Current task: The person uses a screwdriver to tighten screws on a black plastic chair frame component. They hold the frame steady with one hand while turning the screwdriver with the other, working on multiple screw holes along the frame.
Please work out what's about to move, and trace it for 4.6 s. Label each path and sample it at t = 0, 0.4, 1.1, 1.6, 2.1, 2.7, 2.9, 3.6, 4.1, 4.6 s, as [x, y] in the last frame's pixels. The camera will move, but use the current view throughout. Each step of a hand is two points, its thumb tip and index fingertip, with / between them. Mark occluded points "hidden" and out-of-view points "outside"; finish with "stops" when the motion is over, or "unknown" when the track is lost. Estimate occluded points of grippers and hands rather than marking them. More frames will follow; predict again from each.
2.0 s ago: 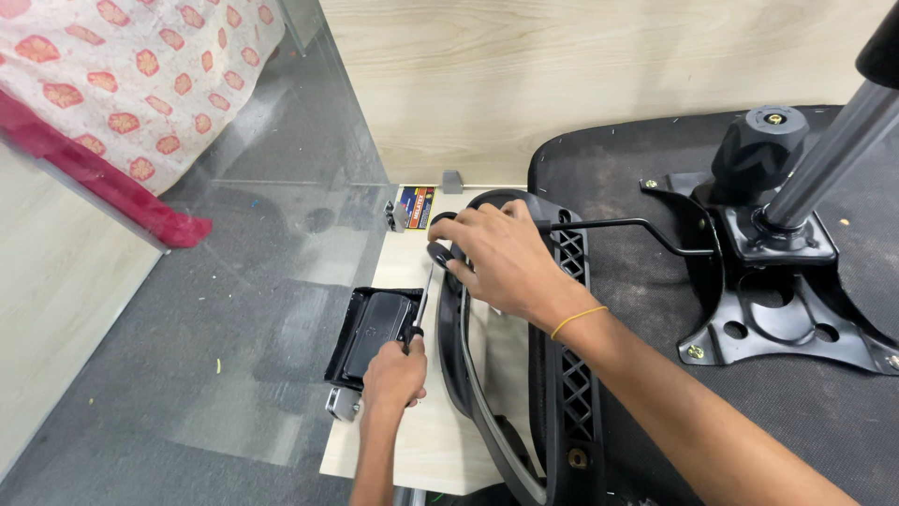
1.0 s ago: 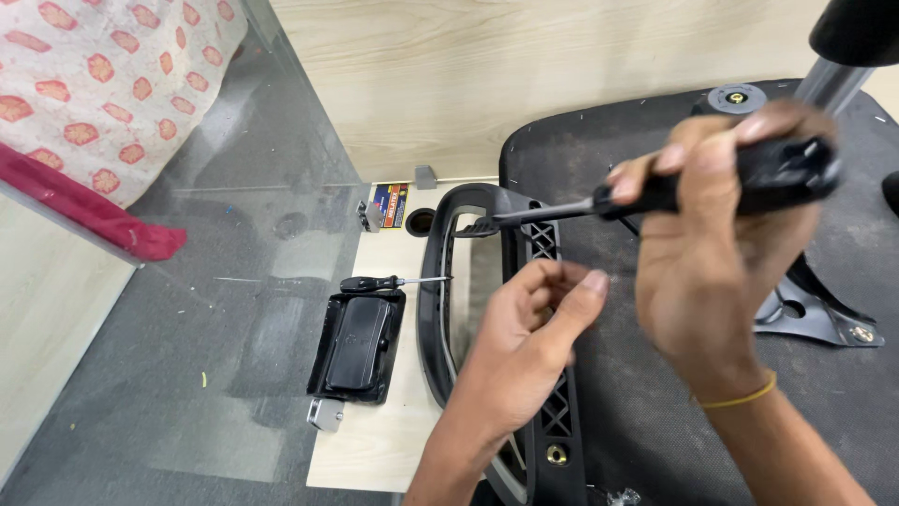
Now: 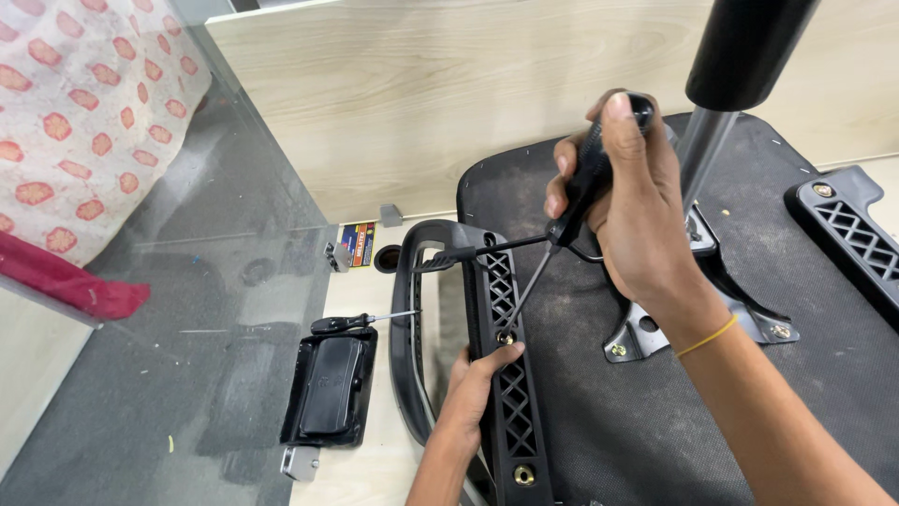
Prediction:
large screwdriver with ribbed black handle: [576, 208] [571, 211] [548, 206] [560, 207] [526, 198] [527, 195] [517, 202] [514, 211] [505, 220] [530, 217]
right hand: [628, 101]/[592, 128] [622, 107]/[589, 126] [580, 102]/[556, 128] [612, 85]/[571, 137] [541, 84]/[520, 126] [525, 79]/[511, 90] [508, 92]/[496, 116] [509, 82]/[501, 130] [485, 103]/[500, 161] [531, 85]/[527, 137]

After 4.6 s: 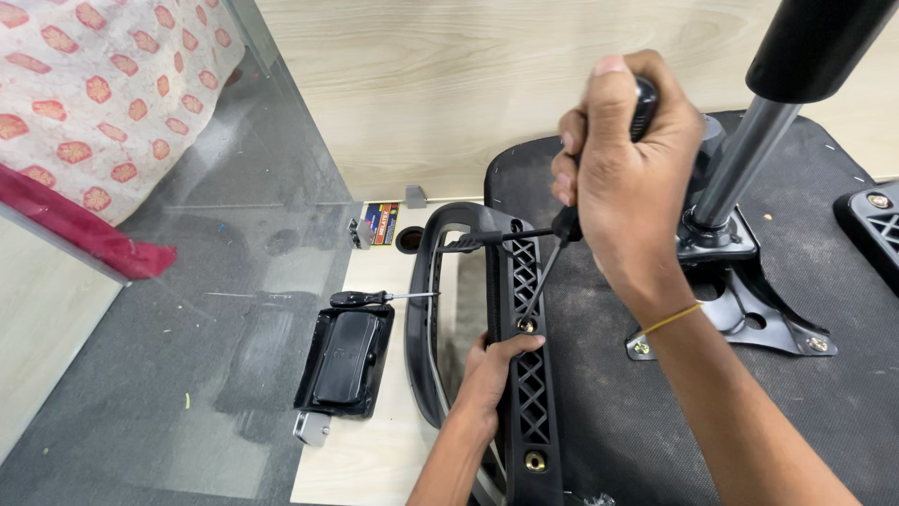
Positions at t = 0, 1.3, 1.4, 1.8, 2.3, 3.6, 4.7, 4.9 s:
large screwdriver with ribbed black handle: [582, 200] [595, 194] [591, 198] [586, 206] [590, 203] [578, 199] [549, 189] [543, 178]
left hand: [536, 339]/[527, 334] [530, 340]/[512, 333] [530, 340]/[511, 330] [530, 343]/[504, 334] [531, 343]/[501, 335] [532, 343]/[500, 333] [532, 335]/[509, 329] [532, 336]/[509, 330]
right hand: [603, 51]/[588, 112] [647, 50]/[617, 105] [657, 59]/[620, 116] [637, 65]/[633, 139] [635, 58]/[612, 117] [641, 72]/[605, 116] [577, 48]/[550, 131] [568, 46]/[543, 72]

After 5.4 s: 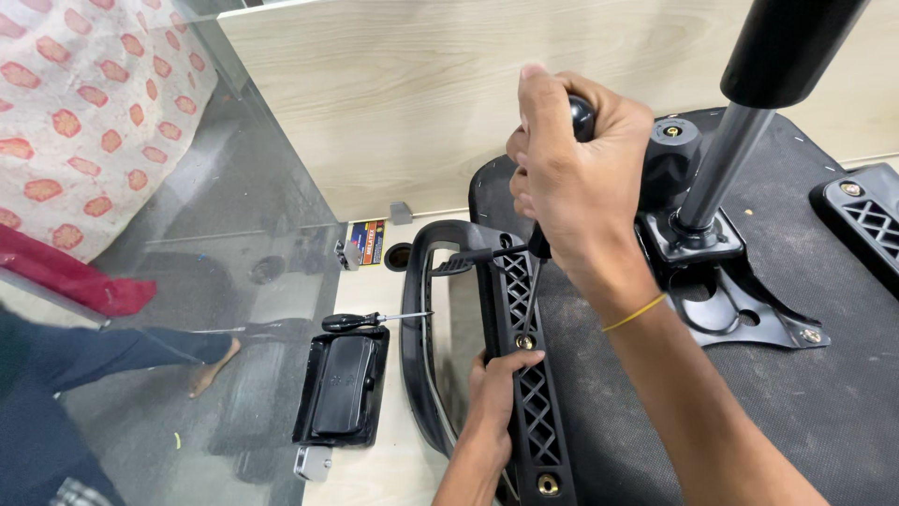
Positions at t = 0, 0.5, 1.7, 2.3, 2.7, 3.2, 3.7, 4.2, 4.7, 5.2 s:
large screwdriver with ribbed black handle: [551, 214] [482, 259] [625, 221] [598, 217] [632, 218] [637, 231] [615, 225] [610, 226] [602, 223] [578, 213]
right hand: [533, 75]/[535, 146] [419, 184]/[442, 242] [688, 83]/[649, 127] [658, 67]/[609, 143] [729, 106]/[662, 165] [767, 135]/[680, 191] [747, 116]/[654, 200] [706, 122]/[638, 191] [695, 105]/[631, 176] [664, 90]/[601, 178]

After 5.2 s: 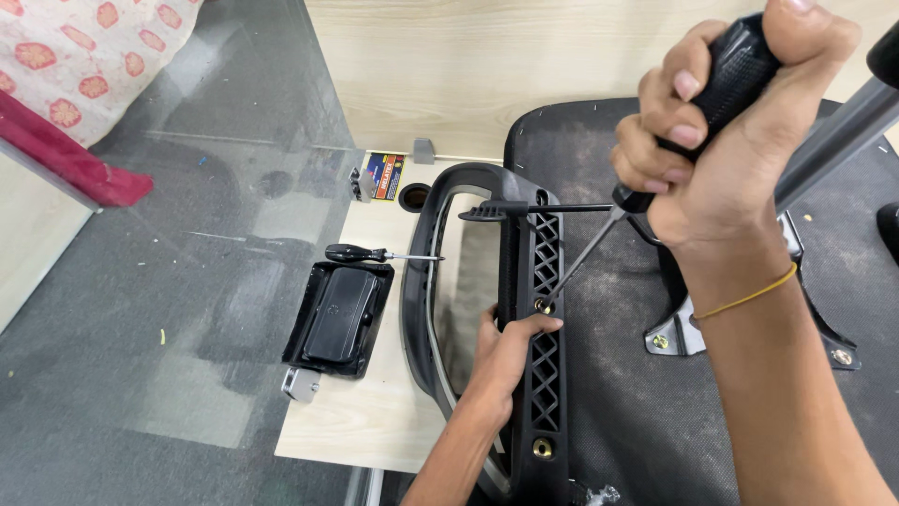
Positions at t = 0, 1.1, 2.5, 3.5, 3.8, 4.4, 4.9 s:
large screwdriver with ribbed black handle: [657, 169] [663, 157] [679, 172] [666, 155] [663, 160] [654, 155] [653, 154]
right hand: [820, 30]/[694, 133] outside/[719, 43] [786, 12]/[726, 66] [783, 1]/[714, 62] outside/[712, 78] [766, 3]/[714, 63] outside/[739, 56]

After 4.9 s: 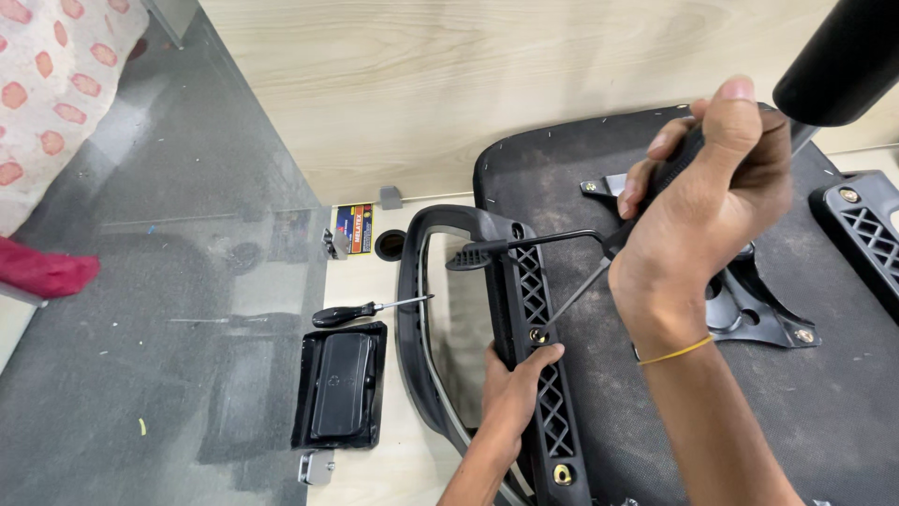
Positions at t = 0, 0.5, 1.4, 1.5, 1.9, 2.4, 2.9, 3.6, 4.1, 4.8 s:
large screwdriver with ribbed black handle: [632, 225] [611, 227] [595, 234] [584, 236] [618, 228] [607, 233] [604, 232] [671, 251] [700, 271] [720, 298]
left hand: [556, 349]/[510, 344] [551, 350]/[513, 351] [548, 364]/[510, 358] [551, 364]/[513, 360] [550, 367]/[509, 358] [553, 368]/[514, 359] [547, 365]/[510, 361] [548, 379]/[506, 365] [552, 385]/[508, 366] [556, 393]/[504, 366]
right hand: [734, 95]/[691, 137] [696, 75]/[666, 117] [678, 73]/[616, 159] [661, 77]/[604, 157] [707, 73]/[650, 145] [684, 73]/[636, 151] [670, 82]/[635, 161] [812, 151]/[733, 205] [874, 202]/[776, 237] outside/[801, 266]

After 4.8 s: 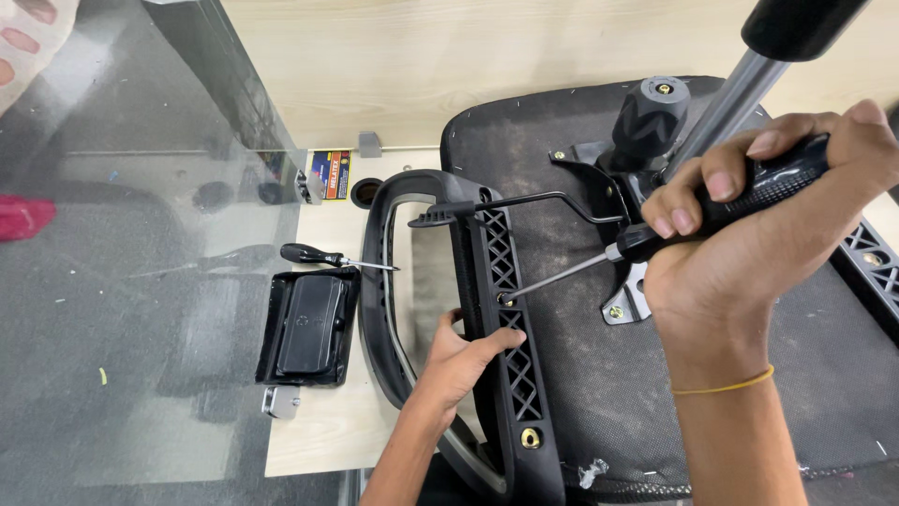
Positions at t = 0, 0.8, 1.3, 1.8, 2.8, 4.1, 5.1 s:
large screwdriver with ribbed black handle: [674, 228] [631, 169] [599, 163] [589, 159] [590, 156] [663, 179] [655, 190]
left hand: [518, 337]/[472, 317] [520, 331]/[470, 317] [518, 329]/[469, 315] [518, 329]/[473, 313] [519, 333]/[488, 317] stops
right hand: [867, 143]/[751, 193] [747, 44]/[690, 79] outside/[638, 54] [685, 4]/[613, 92] [693, 25]/[610, 87] [858, 88]/[726, 137] [879, 112]/[724, 139]

